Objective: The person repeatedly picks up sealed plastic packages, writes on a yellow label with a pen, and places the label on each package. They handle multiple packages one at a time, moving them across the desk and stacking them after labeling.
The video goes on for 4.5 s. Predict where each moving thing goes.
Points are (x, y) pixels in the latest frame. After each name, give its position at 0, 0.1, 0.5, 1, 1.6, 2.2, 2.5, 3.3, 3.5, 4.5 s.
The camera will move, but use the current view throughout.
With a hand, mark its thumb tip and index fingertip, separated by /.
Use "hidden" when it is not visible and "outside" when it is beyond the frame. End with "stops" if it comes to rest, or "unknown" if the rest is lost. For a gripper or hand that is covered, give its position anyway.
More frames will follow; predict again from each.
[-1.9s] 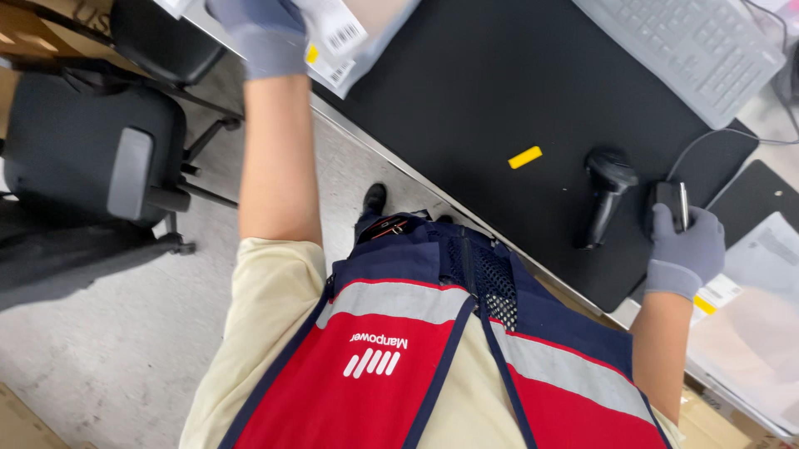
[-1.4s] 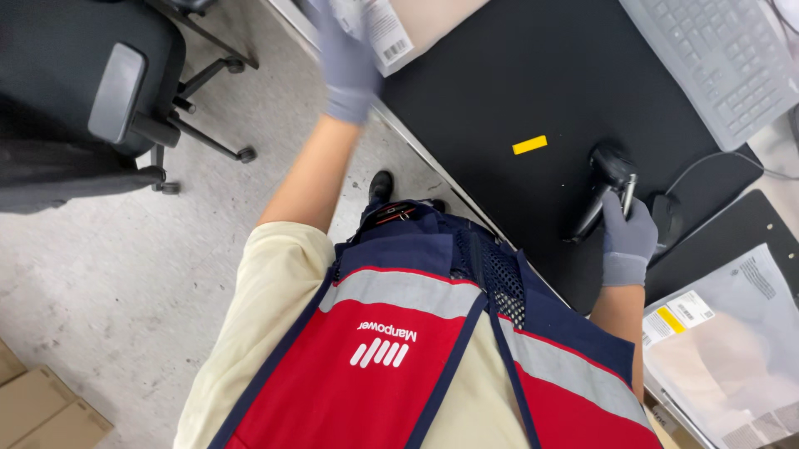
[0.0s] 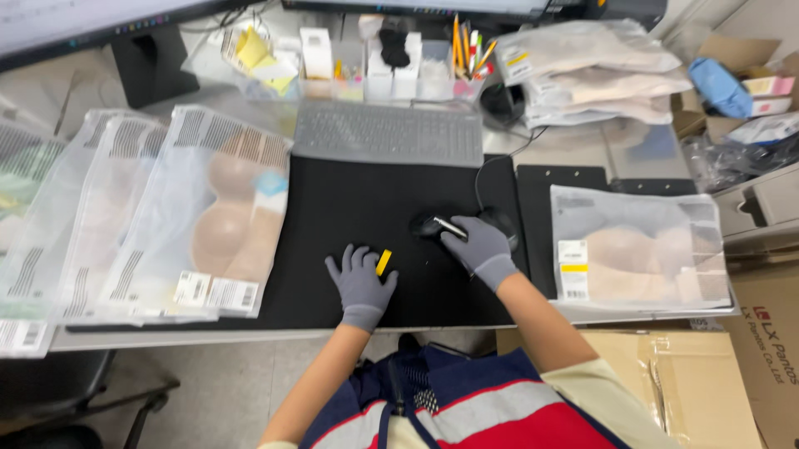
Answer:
silver pen: (451, 228) (463, 235) (420, 252) (434, 250) (434, 255) (437, 256) (438, 253) (440, 251) (439, 251) (405, 264)
black barcode scanner: (437, 232) (441, 238) (454, 231) stops
yellow sticky label pad: (383, 262) (385, 268) (381, 259) (374, 263) (383, 262) (390, 261) (394, 260) (398, 260) (400, 260) (403, 256)
left hand: (394, 274)/(375, 259) (386, 274)/(374, 264) (375, 273)/(361, 261) (388, 276)/(377, 270) (391, 273)/(380, 270) stops
right hand: (444, 234)/(452, 226) (450, 235)/(444, 229) (397, 249)/(392, 246) (406, 261)/(406, 260) (402, 264)/(402, 265) (404, 263)/(405, 263) (404, 260)/(405, 260) (408, 257)/(409, 258) (408, 255)/(410, 256) (399, 264)/(395, 237)

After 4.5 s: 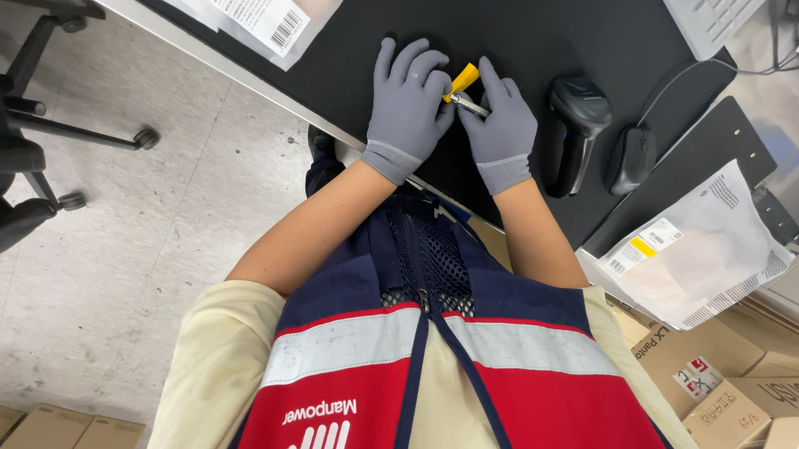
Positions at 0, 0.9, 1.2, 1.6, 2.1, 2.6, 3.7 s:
silver pen: (468, 105) (483, 73) outside outside outside hidden hidden
yellow sticky label pad: (462, 82) (445, 73) (502, 99) (583, 136) stops
yellow label: (467, 76) (454, 58) outside outside outside (360, 42) hidden
plastic package with beige bra: (275, 20) (275, 20) (275, 20) outside outside outside hidden
left hand: (448, 99)/(442, 89) (438, 94)/(423, 59) (280, 38)/(241, 11) (275, 9)/(292, 23) (308, 4)/(304, 29) (353, 48)/(347, 63) (438, 95)/(438, 89)
right hand: (460, 99)/(486, 58) (474, 70)/(479, 65) outside outside outside outside outside

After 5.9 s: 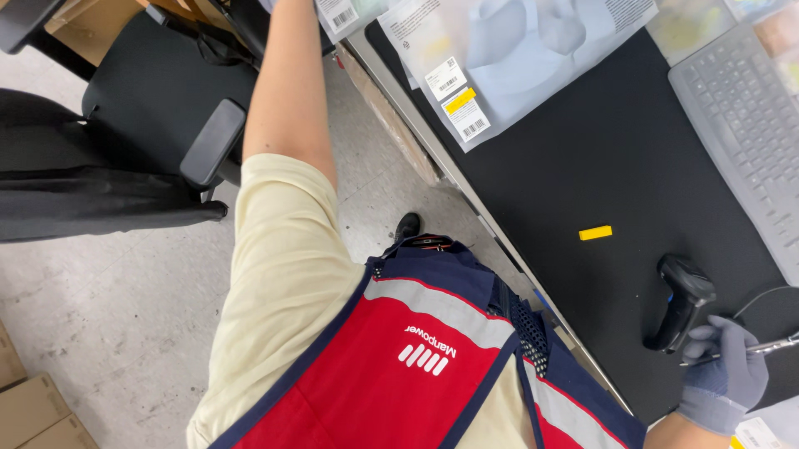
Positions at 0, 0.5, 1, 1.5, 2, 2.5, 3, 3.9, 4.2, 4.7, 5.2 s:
silver pen: (755, 349) (763, 352) (714, 292) (710, 277) (655, 179) (649, 209) (691, 294) (608, 288) (607, 286) (611, 288) (613, 292)
black barcode scanner: (680, 297) (680, 297) (680, 297) (678, 286) (614, 209) (634, 218) (663, 278) (668, 291) stops
plastic package with mint green bra: (350, 12) (402, 34) (469, 61) (481, 162) stops
right hand: (726, 335)/(713, 331) (732, 334)/(717, 333) (688, 287)/(710, 292) (689, 273)/(666, 279) (632, 199)/(604, 180) (625, 223)/(614, 227) (684, 284)/(671, 271) (572, 262)/(575, 261) (573, 257)/(575, 259) (577, 258)/(580, 259) (581, 257)/(584, 259)

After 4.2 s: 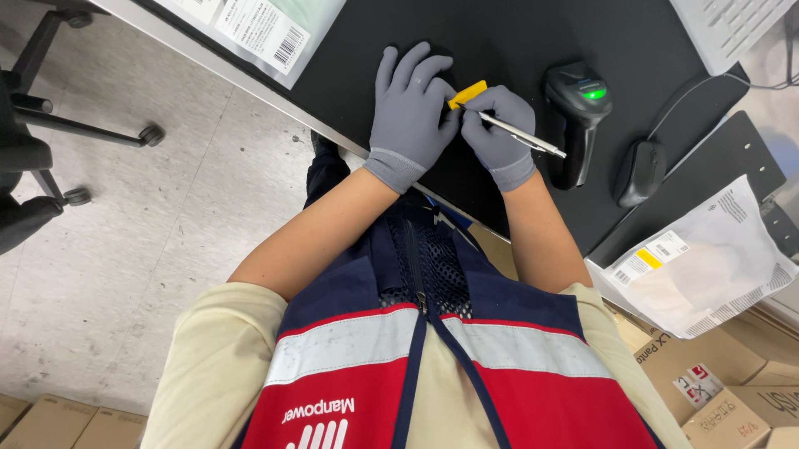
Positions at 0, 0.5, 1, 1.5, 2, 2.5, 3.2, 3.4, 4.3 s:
silver pen: (517, 132) (521, 133) (525, 136) (516, 110) (515, 112) (542, 110) (549, 122) (552, 120) (494, 112)
yellow sticky label pad: (467, 95) (477, 95) (486, 99) (563, 89) (576, 116) (531, 86) (518, 86) (518, 84) (499, 86)
left hand: (451, 110)/(445, 98) (453, 109)/(447, 98) (456, 108)/(451, 97) (470, 95)/(470, 75) (472, 98)/(465, 82) (470, 91)/(467, 77) (473, 99)/(471, 86) (472, 100)/(471, 87) (468, 103)/(468, 92)
right hand: (469, 108)/(472, 110) (475, 106)/(477, 108) (480, 104)/(483, 107) (478, 85)/(486, 92) (483, 92)/(489, 90) (496, 85)/(502, 86) (505, 94)/(508, 96) (507, 92)/(510, 91) (490, 98)/(514, 59)

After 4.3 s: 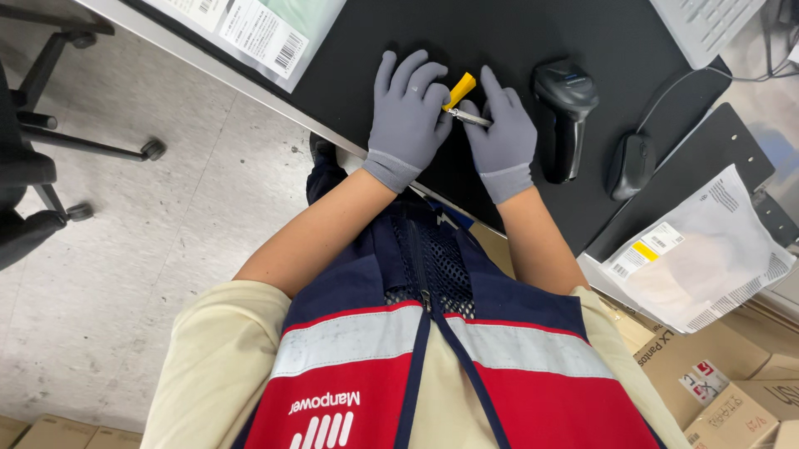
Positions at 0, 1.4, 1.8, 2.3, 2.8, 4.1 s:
silver pen: (469, 117) (482, 39) outside outside outside hidden
yellow sticky label pad: (459, 91) (424, 132) stops
yellow label: (466, 84) (429, 65) outside (326, 38) (327, 32) (422, 44)
plastic package with mint green bra: (262, 27) (262, 27) (262, 27) outside outside (511, 25)
left hand: (444, 109)/(442, 98) (361, 100)/(329, 75) (270, 43)/(279, 36) (294, 49)/(310, 62) (313, 52)/(310, 64) (353, 100)/(364, 62)
right hand: (465, 104)/(487, 66) (447, 53)/(446, 51) outside (339, 18)/(355, 23) outside outside

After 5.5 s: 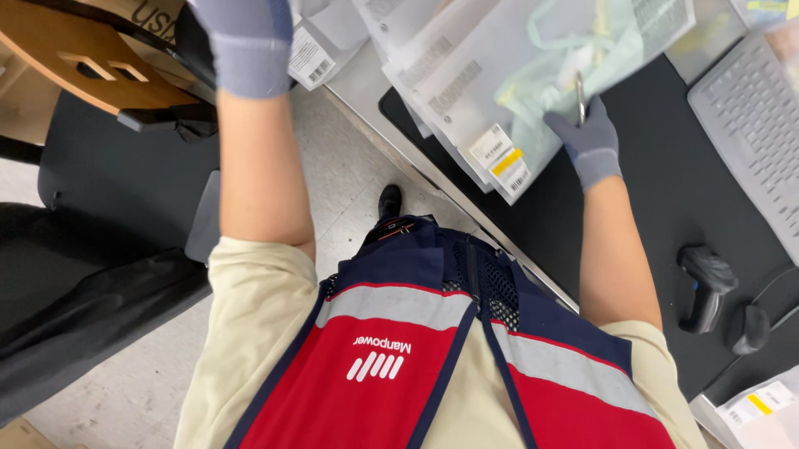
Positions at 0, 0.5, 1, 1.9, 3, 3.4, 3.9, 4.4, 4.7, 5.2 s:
silver pen: (581, 97) (767, 196) (696, 224) (644, 148) (600, 220) (620, 219) (610, 229) (608, 231) (611, 231) (615, 229)
black barcode scanner: (707, 282) (707, 282) (673, 239) (609, 176) (664, 236) stops
yellow sticky label pad: (593, 228) (593, 228) (593, 228) (593, 228) (640, 219) (583, 199) (565, 194) stops
plastic package with mint green bra: (556, 75) (473, 99) (473, 99) (473, 99) (473, 99) hidden hidden hidden hidden hidden
plastic package with light blue bra: hidden (420, 86) (460, 154) stops
right hand: (547, 119)/(583, 91) (732, 160)/(717, 168) (661, 234)/(664, 231) (610, 166)/(606, 162) (573, 202)/(575, 195) (578, 210)/(581, 210) (567, 211)/(566, 209) stops

